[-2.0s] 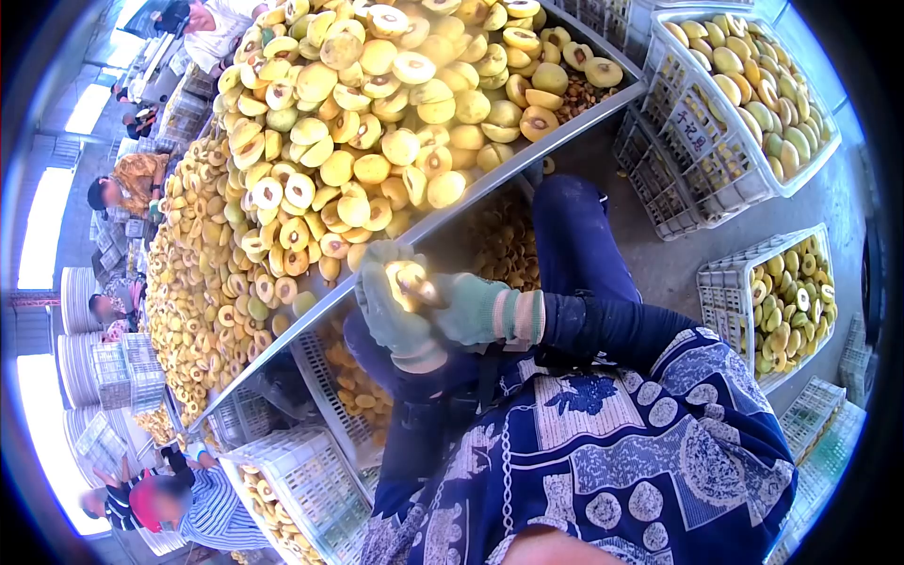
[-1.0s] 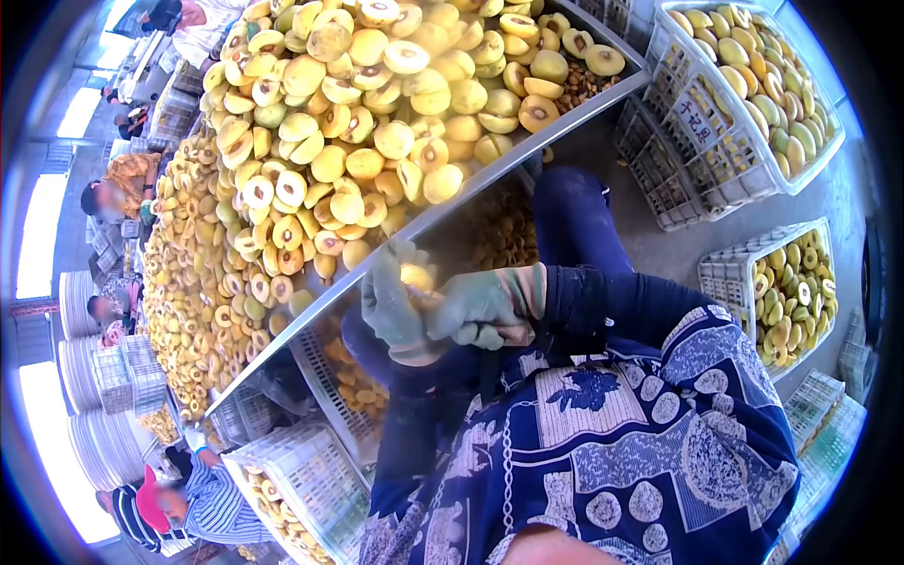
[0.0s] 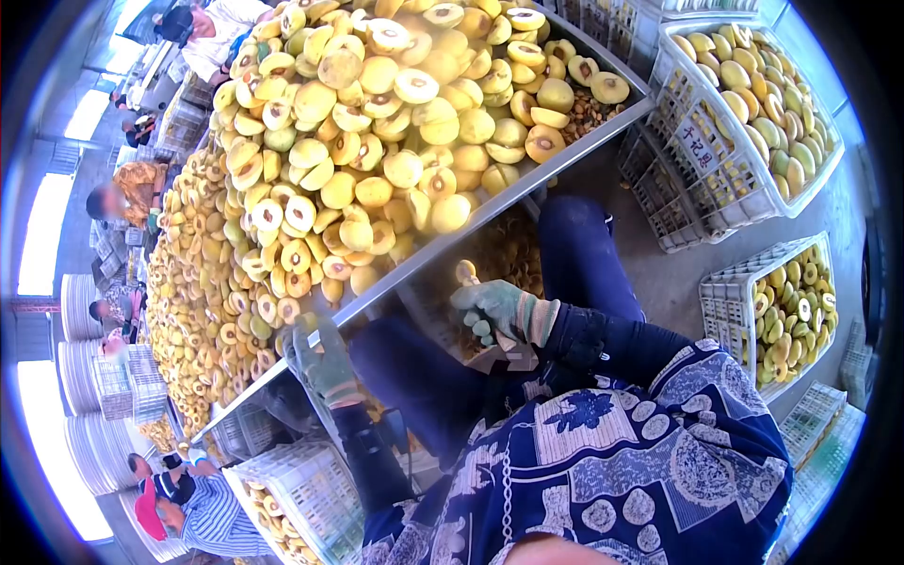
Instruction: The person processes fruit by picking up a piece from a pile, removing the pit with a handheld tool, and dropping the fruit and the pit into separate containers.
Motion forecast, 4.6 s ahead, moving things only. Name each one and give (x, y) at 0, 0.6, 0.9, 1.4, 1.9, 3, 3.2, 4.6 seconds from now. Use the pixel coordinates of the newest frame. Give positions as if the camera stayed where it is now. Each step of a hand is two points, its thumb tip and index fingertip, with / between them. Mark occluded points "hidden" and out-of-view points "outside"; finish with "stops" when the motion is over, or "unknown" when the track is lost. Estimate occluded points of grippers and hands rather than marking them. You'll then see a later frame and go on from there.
metal pitting tool: (469, 280) (496, 253) (474, 266) (467, 300) (459, 314) (460, 325) (459, 320) (462, 282)
yellow peach half: (451, 213) (449, 213) (433, 249) (436, 291) (437, 306) (446, 303) (448, 298) hidden
left hand: (326, 317)/(305, 311) (460, 210)/(442, 185) (416, 243)/(415, 222) (395, 282)/(414, 251) (395, 290)/(409, 260) (422, 281)/(423, 257) (443, 282)/(420, 257) (398, 264)/(425, 232)
right hand: (453, 294)/(456, 307) (479, 272)/(485, 278) (459, 281)/(459, 286) (465, 319)/(456, 284) (452, 333)/(446, 327) (463, 348)/(471, 364) (462, 329)/(466, 358) (458, 301)/(456, 286)

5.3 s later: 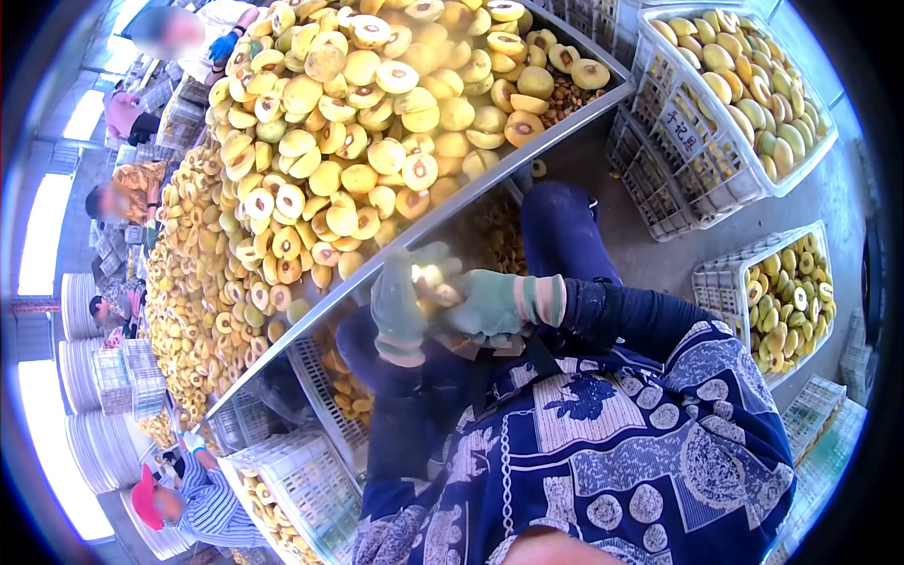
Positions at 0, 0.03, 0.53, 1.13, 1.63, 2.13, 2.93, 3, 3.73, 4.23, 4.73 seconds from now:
metal pitting tool: (445, 295) (446, 296) (438, 307) (448, 269) (444, 265) (429, 274) (432, 294) (434, 298) (442, 300) stops
yellow peach half: hidden hidden hidden hidden (331, 221) (399, 263) (410, 281) (411, 281) (423, 286) stops
left hand: (389, 246)/(426, 243) (387, 245)/(430, 244) (383, 269)/(404, 246) (301, 297)/(300, 291) (328, 212)/(319, 201) (354, 247)/(378, 220) (378, 256)/(398, 238) (377, 255)/(398, 238) (387, 262)/(409, 252) stops
right hand: (453, 323)/(451, 325) (455, 325)/(454, 328) (439, 334)/(445, 349) (439, 288)/(441, 309) (439, 290)/(449, 301) (421, 292)/(424, 276) (432, 319)/(429, 300) (430, 321)/(427, 309) (438, 327)/(448, 324) (456, 327)/(462, 328) (442, 334)/(450, 340)

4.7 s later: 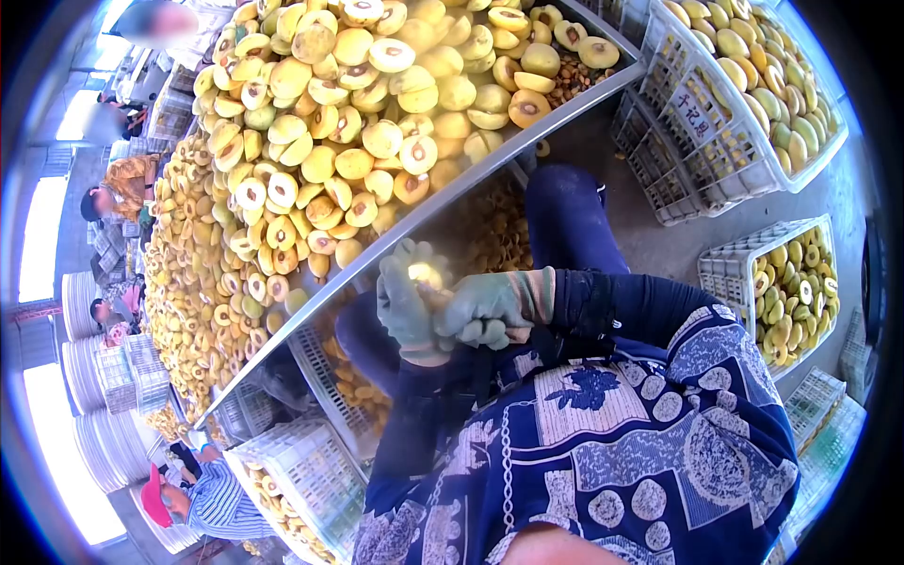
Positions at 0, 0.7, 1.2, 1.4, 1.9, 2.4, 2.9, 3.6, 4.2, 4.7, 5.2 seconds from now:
metal pitting tool: (439, 299) (457, 309) (417, 297) (441, 271) (436, 230) (436, 221) (428, 279) (453, 282) (445, 302) (421, 310) (448, 267)
yellow peach half: (424, 280) (437, 291) (369, 300) hidden hidden hidden hidden hidden hidden hidden hidden
yellow peach half: hidden hidden hidden hidden hidden (402, 232) (405, 278) (428, 283) (424, 291) (410, 281) hidden
left hand: (388, 256)/(406, 243) (414, 264)/(428, 257) (362, 282)/(346, 267) (293, 322)/(287, 318) (362, 202)/(338, 207) (393, 226)/(388, 208) (351, 278)/(385, 237) (389, 246)/(428, 233) (390, 270)/(409, 250) (380, 266)/(383, 249) (319, 223)/(306, 205)
right hand: (445, 331)/(454, 337) (453, 328)/(466, 324) (421, 319)/(425, 342) (443, 295)/(460, 310) (434, 245)/(437, 255) (420, 240)/(423, 231) (438, 304)/(431, 267) (460, 302)/(452, 275) (451, 327)/(459, 315) (427, 325)/(429, 348) (449, 296)/(453, 302)

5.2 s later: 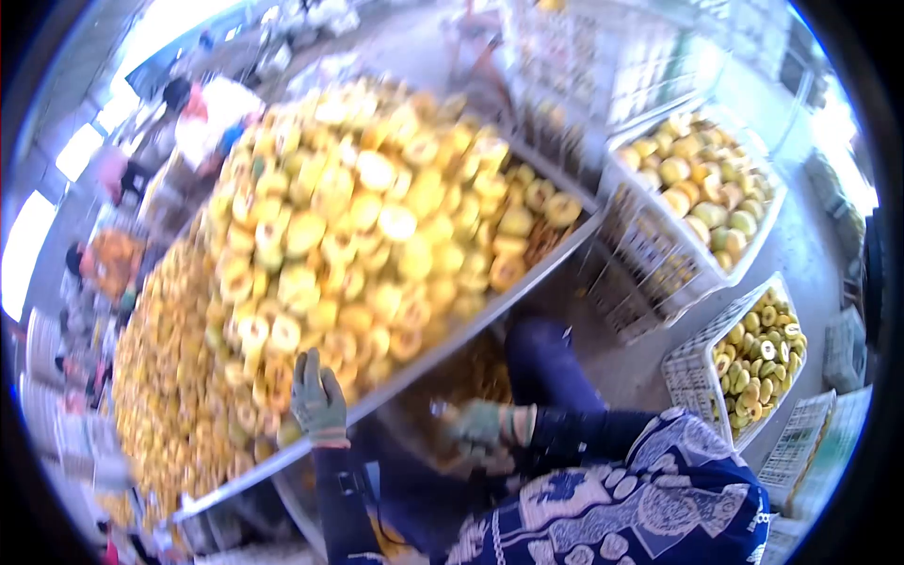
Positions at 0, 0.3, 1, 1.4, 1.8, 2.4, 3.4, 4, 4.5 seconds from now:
metal pitting tool: (442, 411) (461, 394) (437, 393) (437, 403) (440, 429) (437, 419) (433, 405) (444, 413) (448, 414)
yellow peach half: hidden hidden (403, 389) (419, 404) (425, 416) (325, 454) hidden hidden hidden
yellow peach half: hidden hidden hidden hidden hidden hidden (415, 403) (431, 406) (430, 413)
left hand: (326, 368)/(314, 351) (354, 358)/(337, 334) (389, 385)/(398, 366) (386, 397)/(396, 366) (399, 401)/(402, 377) (310, 438)/(306, 431) (383, 390)/(392, 363) (405, 388)/(415, 375) (402, 401)/(414, 373)
right hand: (445, 435)/(448, 440) (456, 415)/(460, 424) (437, 409)/(422, 374) (447, 424)/(445, 400) (442, 450)/(446, 448) (442, 436)/(449, 454) (436, 422)/(436, 400) (459, 438)/(452, 416) (456, 432)/(453, 406)

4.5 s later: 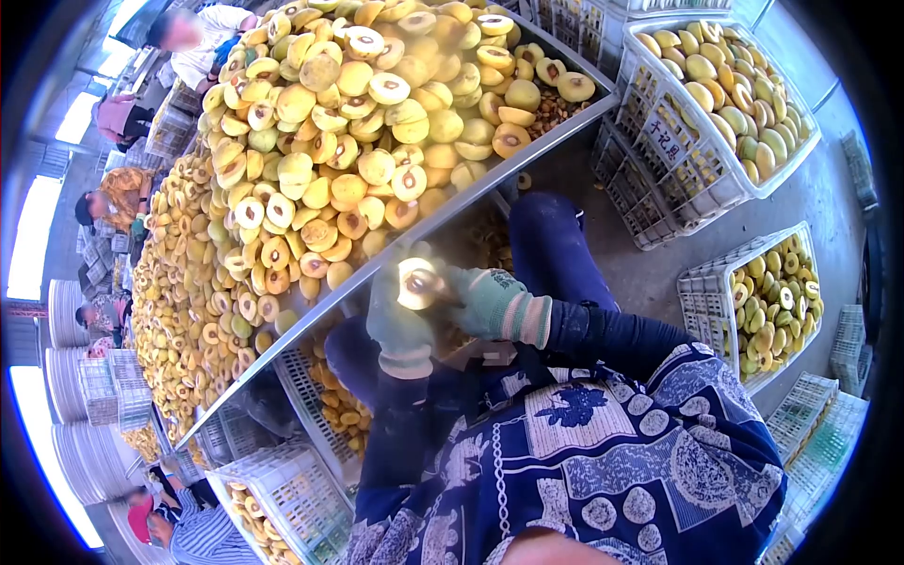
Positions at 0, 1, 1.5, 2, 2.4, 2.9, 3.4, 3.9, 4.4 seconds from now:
metal pitting tool: (436, 287) (432, 307) (422, 310) (439, 283) (428, 279) (431, 277) (421, 272) (432, 294) (433, 315)
yellow peach half: (415, 282) (415, 292) (415, 290) (309, 339) hidden hidden hidden hidden hidden
yellow peach half: (280, 210) (280, 210) (280, 210) (280, 210) (280, 210) (323, 230) (396, 262) (408, 285) (420, 299)
left hand: (383, 267)/(401, 239) (378, 276)/(400, 248) (382, 264)/(401, 246) (291, 320)/(292, 310) (332, 220)/(296, 224) (334, 228)/(316, 224) (360, 254)/(392, 232) (393, 264)/(405, 249) (384, 272)/(412, 255)
right hand: (444, 307)/(444, 279) (437, 334)/(442, 333) (434, 342)/(438, 353) (425, 305)/(427, 329) (421, 303)/(428, 318) (422, 299)/(429, 311) (416, 286)/(409, 246) (432, 314)/(424, 294) (437, 341)/(445, 345)

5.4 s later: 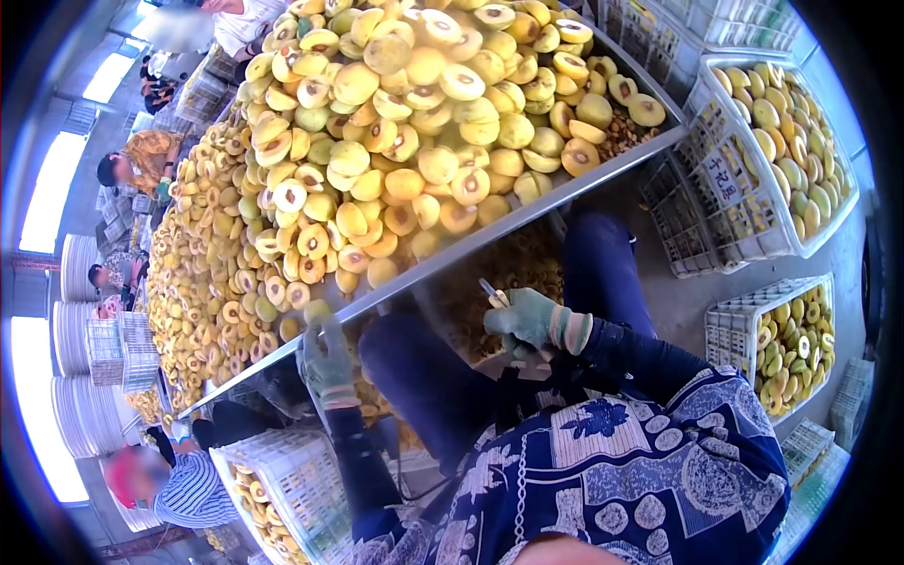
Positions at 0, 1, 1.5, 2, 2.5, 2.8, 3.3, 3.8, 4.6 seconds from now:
metal pitting tool: (494, 295) (477, 298) (492, 314) (480, 328) (485, 332) (493, 333) (470, 333) (474, 283) (488, 255)
yellow peach half: hidden (458, 293) (469, 302) (466, 311) (475, 312) (485, 311) (454, 311) hidden hidden
left hand: (327, 312)/(312, 304) (429, 278)/(447, 244) (445, 271)/(471, 255) (456, 294)/(455, 272) (465, 292)/(465, 268) (464, 285)/(490, 273) (450, 294)/(445, 275) (350, 291)/(332, 292) (324, 266)/(355, 243)
right hand: (492, 321)/(505, 334) (477, 320)/(483, 295) (493, 338)/(481, 303) (479, 345)/(477, 339) (487, 356)/(480, 354) (494, 364)/(500, 378) (472, 348)/(471, 376) (460, 304)/(463, 314) (478, 292)/(479, 300)

